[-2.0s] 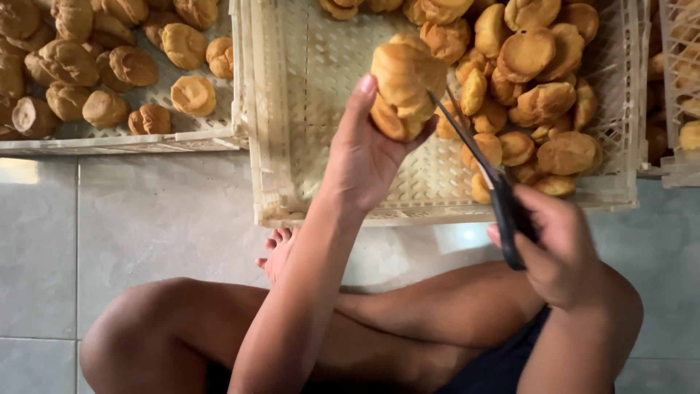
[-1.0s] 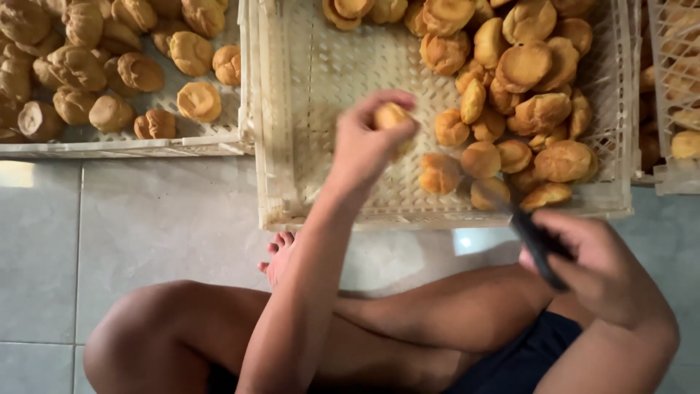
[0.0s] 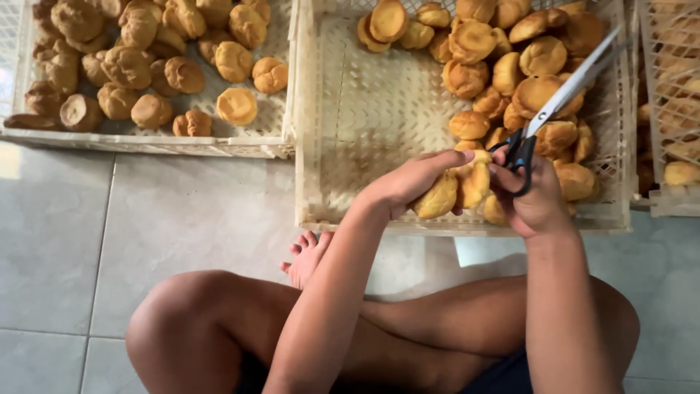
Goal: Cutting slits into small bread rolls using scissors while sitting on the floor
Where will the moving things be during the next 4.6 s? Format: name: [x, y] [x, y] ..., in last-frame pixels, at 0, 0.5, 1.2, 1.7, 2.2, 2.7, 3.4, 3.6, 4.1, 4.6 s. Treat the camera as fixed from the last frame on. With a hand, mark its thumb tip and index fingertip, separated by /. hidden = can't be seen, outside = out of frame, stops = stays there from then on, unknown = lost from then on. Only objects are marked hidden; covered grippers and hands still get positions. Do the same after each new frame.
black-handled scissors: [534, 126] [508, 180] [573, 145] [541, 144] [438, 211] [440, 214] [425, 194] [425, 192] [419, 192] [422, 217]
small golden bread roll: [435, 197] [434, 208] [431, 189] [428, 175] [362, 147] [362, 148] [367, 163] [375, 169] [388, 176] [404, 180]
large golden bread roll: [472, 181] [474, 184] [491, 167] [468, 135] [361, 88] [367, 90] [373, 106] [384, 113] [393, 118] [386, 152]
left hand: [468, 158]/[469, 165] [470, 162]/[471, 189] [491, 201]/[491, 127] [449, 141]/[452, 117] [334, 98]/[364, 101] [333, 95]/[364, 97] [352, 115]/[373, 113] [364, 124]/[381, 118] [378, 127]/[396, 135] [373, 152]/[395, 123]
right hand: [489, 166]/[501, 165] [486, 203]/[488, 166] [505, 167]/[525, 177] [466, 174]/[488, 184] [462, 251]/[448, 259] [470, 259]/[460, 264] [442, 253]/[436, 252] [440, 249]/[431, 247] [432, 246]/[416, 240] [425, 292]/[430, 255]

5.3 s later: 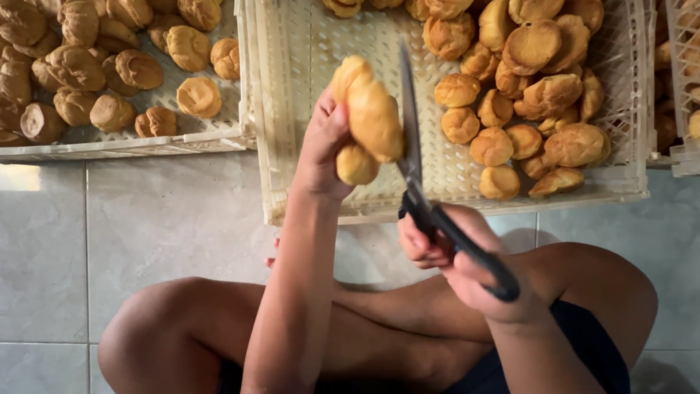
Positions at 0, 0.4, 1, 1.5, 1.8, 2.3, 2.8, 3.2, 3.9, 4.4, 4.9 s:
black-handled scissors: [413, 186] [421, 212] [649, 82] [603, 87] [538, 97] [533, 116] [469, 117] [462, 131] [374, 180] [382, 168] [401, 154]
small golden bread roll: [357, 164] [305, 149] [187, 100] hidden hidden hidden hidden hidden hidden hidden hidden
large golden bread roll: [369, 107] [336, 112] [122, 40] hidden hidden hidden hidden hidden hidden hidden hidden
round golden bread roll: outside outside outside outside [398, 21] [618, 48] [568, 87] [546, 117] [265, 63] [295, 59] [342, 50]
flat golden bread roll: [341, 7] [341, 7] [341, 7] [396, 66] [426, 98] [472, 147] [428, 151] [423, 153] [286, 98] [307, 100] [356, 112]
left hand: [343, 116]/[366, 86] [323, 130]/[330, 104] [147, 37]/[122, 72] outside/[327, 4] [387, 55]/[375, 22] [461, 162]/[447, 96] [412, 116]/[440, 103] [418, 102]/[445, 105] [271, 59]/[280, 49] [294, 62]/[307, 60] [339, 66]/[352, 67]
right hand: [444, 255]/[419, 251] [455, 256]/[451, 272] [664, 149]/[608, 162] [610, 149]/[564, 159] [530, 143]/[510, 148] [460, 130]/[498, 121] [451, 145]/[475, 156] [429, 160]/[471, 152] [394, 216]/[398, 224] [397, 210]/[404, 218] [415, 195]/[415, 206]

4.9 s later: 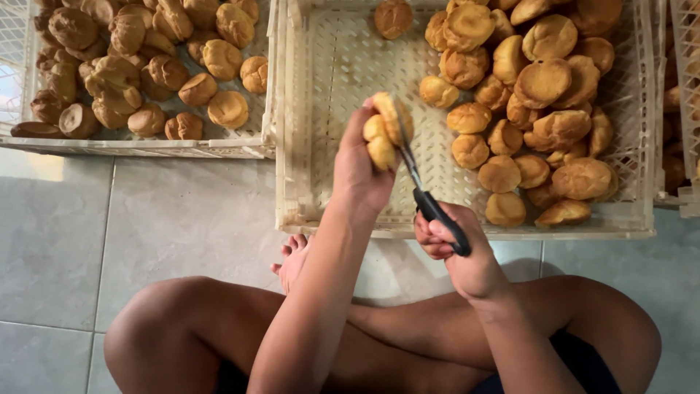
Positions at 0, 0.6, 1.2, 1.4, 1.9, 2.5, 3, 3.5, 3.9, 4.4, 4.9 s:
black-handled scissors: [417, 184] [448, 170] [422, 192] [405, 201] [430, 205] [407, 206] [407, 189] [390, 200] [409, 186] [399, 187] [576, 137]
round golden bread roll: [392, 118] [416, 118] [382, 111] [347, 117] [303, 78] [324, 85] [393, 100] [356, 99] [405, 109] [390, 100] [154, 89]
flat golden bread roll: [378, 143] [392, 155] [364, 153] [316, 127] [304, 111] [316, 118] [380, 138] [349, 134] [386, 143] [361, 135] hidden
left hand: [364, 99]/[377, 100] [390, 105]/[392, 84] [359, 103]/[368, 101] [294, 90]/[308, 73] [272, 86]/[294, 67] [286, 89]/[329, 70] [362, 108]/[373, 71] [322, 102]/[335, 66] [364, 113]/[381, 70] [342, 122]/[373, 66] [368, 95]/[394, 42]
right hand: [428, 223]/[427, 234] [499, 215]/[460, 230] [437, 243]/[440, 262] [434, 229]/[438, 252] [462, 239]/[452, 250] [442, 236]/[438, 250] [427, 236]/[418, 238] [409, 256]/[408, 259] [426, 252]/[420, 248] [418, 238]/[418, 253] [578, 187]/[557, 191]

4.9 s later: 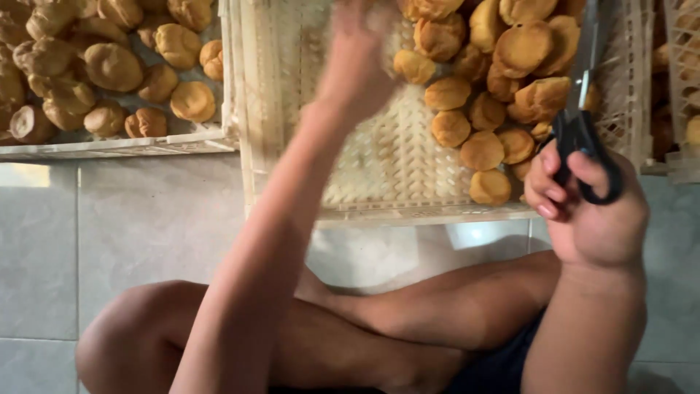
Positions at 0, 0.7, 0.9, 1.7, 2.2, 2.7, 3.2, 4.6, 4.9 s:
black-handled scissors: [576, 104] [583, 87] [590, 89] [473, 128] [525, 121] [514, 96] [419, 192] [409, 183] [375, 196]
puffy golden bread roll: hidden hidden hidden [375, 144] [457, 149] [457, 150] [376, 93] [375, 83] [299, 69]
orange-brown bread roll: hidden hidden hidden [369, 108] [425, 137] [421, 151] [349, 111] [352, 121] [283, 93]
left hand: [352, 65]/[378, 3] [442, 49]/outside [416, 42]/outside [346, 87]/[372, 80] [427, 116]/[424, 72] [417, 114]/[469, 91] [323, 79]/[355, 59] [339, 90]/[377, 60] [246, 66]/[292, 41]
right hand: [577, 160]/[555, 166] [565, 147]/[556, 157] [567, 148]/[562, 158] [413, 185]/[448, 168] [453, 156]/[480, 143] [444, 153]/[467, 127] [439, 231]/[436, 243] [422, 235]/[417, 250] [408, 234]/[412, 258]

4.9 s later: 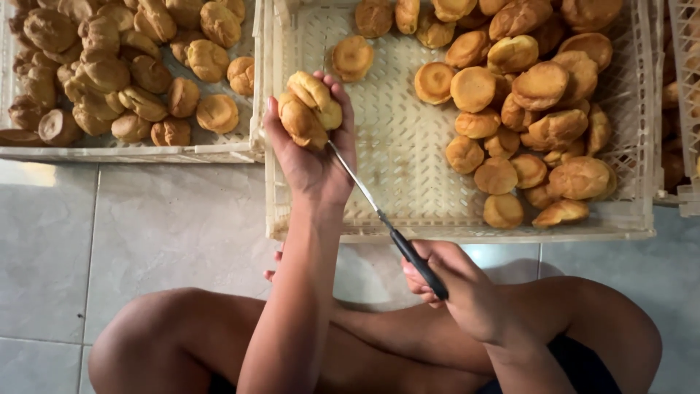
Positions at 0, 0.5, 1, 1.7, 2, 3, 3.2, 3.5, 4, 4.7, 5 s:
black-handled scissors: [383, 218] [381, 213] [396, 189] [505, 138] [488, 138] [476, 158] [454, 152] [423, 187] [389, 200] [389, 203] [405, 185]
small yellow bread roll: [351, 58] [351, 58] [351, 58] [351, 58] [359, 81] [391, 179] [394, 176] [353, 145] [316, 133] [312, 133] [370, 154]
browned round bread roll: [374, 16] [374, 16] [374, 16] [374, 16] [369, 1] [412, 160] [419, 157] [365, 123] [315, 107] [311, 108] [376, 129]
puffy golden bread roll: [315, 98] [332, 101] [396, 120] [115, 42] hidden hidden hidden hidden hidden hidden hidden
orange-brown bread roll: [301, 120] [315, 123] [369, 137] hidden hidden hidden hidden hidden hidden hidden hidden
left hand: [269, 96]/[311, 75] [299, 104]/[329, 75] [355, 121]/[389, 90] [231, 30]/outside [389, 43]/outside [385, 154]/[406, 115] [379, 140]/[413, 127] [337, 111]/[352, 96] [299, 105]/[306, 91] [293, 105]/[301, 91] [350, 117]/[370, 113]
right hand: [414, 255]/[417, 278] [415, 260]/[408, 274] [408, 245]/[404, 252] [497, 207]/[502, 222] [482, 193]/[481, 205] [408, 188]/[430, 189] [403, 187]/[436, 180] [432, 224]/[431, 241] [413, 240]/[417, 251] [413, 241]/[415, 252] [420, 229]/[419, 238]

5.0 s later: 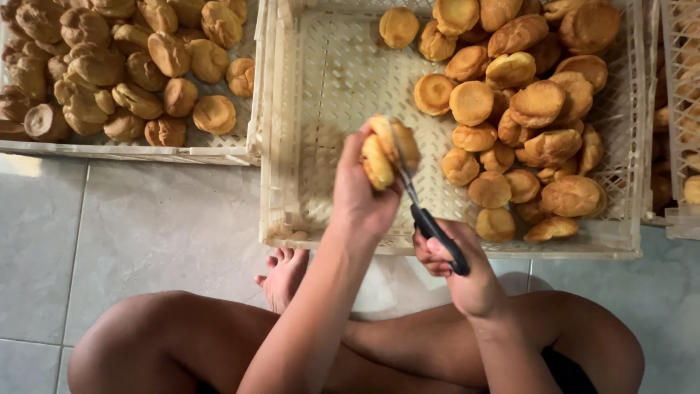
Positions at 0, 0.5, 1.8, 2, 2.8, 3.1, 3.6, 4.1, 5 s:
black-handled scissors: [412, 197] [399, 217] [386, 194] [386, 192] [499, 173] [511, 160] [502, 151] [487, 157] [505, 129]
small yellow bread roll: [376, 163] [336, 144] [360, 149] [363, 150] hidden hidden hidden hidden hidden
browned round bread roll: [396, 142] [341, 125] [377, 140] [387, 139] hidden hidden hidden hidden hidden
small round bread roll: [398, 27] [398, 27] [398, 27] [398, 27] [398, 27] [435, 67] [466, 153] [408, 145] [486, 155]
dimpled golden bread roll: [434, 94] [434, 94] [434, 94] [434, 94] [434, 94] [451, 99] [444, 200] [430, 183] [474, 138]
small orange bread roll: hidden hidden hidden hidden hidden hidden [460, 136] [422, 123] [422, 123]
left hand: [359, 126]/[379, 122] [321, 110]/[348, 94] [338, 117]/[369, 110] [360, 140]/[382, 100] [438, 117]/[434, 24] [449, 117]/[437, 77] [452, 229]/[444, 178] [381, 123]/[388, 143] [454, 121]/[451, 138]
right hand: [427, 242]/[424, 250] [419, 270]/[416, 274] [390, 238]/[401, 261] [395, 241]/[396, 256] [502, 226]/[500, 237] [516, 203]/[508, 222] [444, 184]/[466, 194] [449, 180]/[462, 181] [456, 156]/[467, 161]

